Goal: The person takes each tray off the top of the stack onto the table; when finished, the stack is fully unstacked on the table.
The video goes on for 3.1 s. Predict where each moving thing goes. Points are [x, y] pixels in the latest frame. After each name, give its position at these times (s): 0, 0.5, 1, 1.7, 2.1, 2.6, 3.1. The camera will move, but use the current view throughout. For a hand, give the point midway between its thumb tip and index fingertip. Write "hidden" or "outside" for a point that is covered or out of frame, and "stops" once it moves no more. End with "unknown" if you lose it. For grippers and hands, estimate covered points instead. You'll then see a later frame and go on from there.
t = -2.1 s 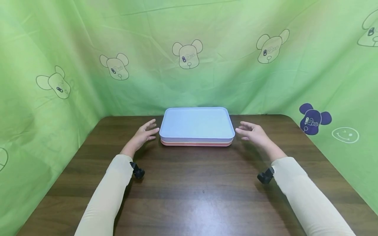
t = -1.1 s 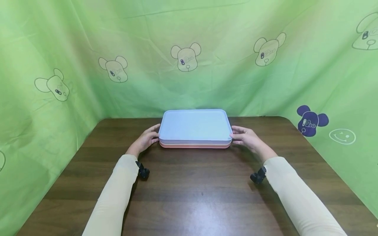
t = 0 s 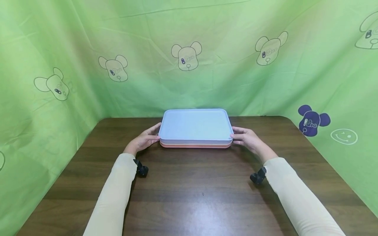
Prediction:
light blue tray: [196, 125] [196, 125] [196, 124] [197, 124] [197, 124] [199, 123] [204, 123]
right hand: [241, 131] [241, 131] [242, 129] [241, 128] [242, 129] [245, 128] [250, 129]

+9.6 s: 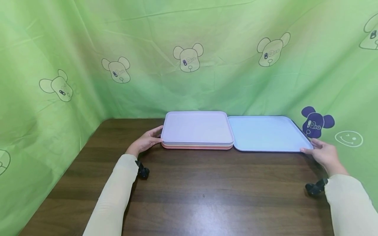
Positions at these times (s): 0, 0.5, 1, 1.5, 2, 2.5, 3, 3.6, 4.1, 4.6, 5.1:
right hand: [317, 142] [315, 136] [297, 132] [282, 131] [264, 130] [249, 128] [243, 130] [240, 133] [240, 133] [241, 131] [242, 129]

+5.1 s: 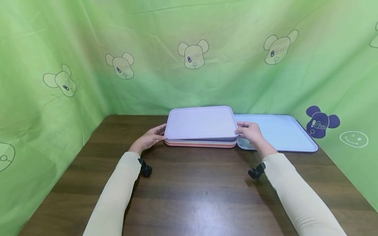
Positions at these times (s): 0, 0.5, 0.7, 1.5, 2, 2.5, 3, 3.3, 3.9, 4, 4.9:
lavender tray: [201, 123] [201, 124] [201, 124] [205, 125] [208, 126] [211, 128] [211, 140] [209, 150] [204, 170] [203, 171] [203, 180]
right hand: [246, 127] [246, 128] [247, 128] [250, 129] [255, 132] [259, 135] [263, 148] [264, 158] [260, 178] [260, 180] [260, 190]

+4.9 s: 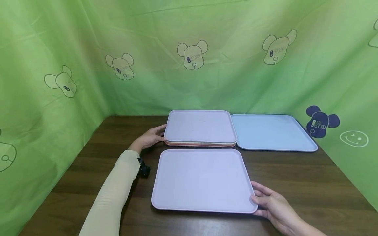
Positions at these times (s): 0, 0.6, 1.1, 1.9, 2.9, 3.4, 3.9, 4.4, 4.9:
right hand: [260, 189] [257, 188] [256, 187] [255, 187] [256, 187] [258, 181] [256, 169] [256, 156] [255, 138]

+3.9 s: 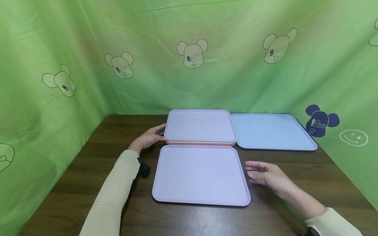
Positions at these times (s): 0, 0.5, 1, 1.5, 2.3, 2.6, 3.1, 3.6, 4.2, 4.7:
right hand: [257, 168] [257, 155] [255, 138] [251, 131] [248, 130] stops

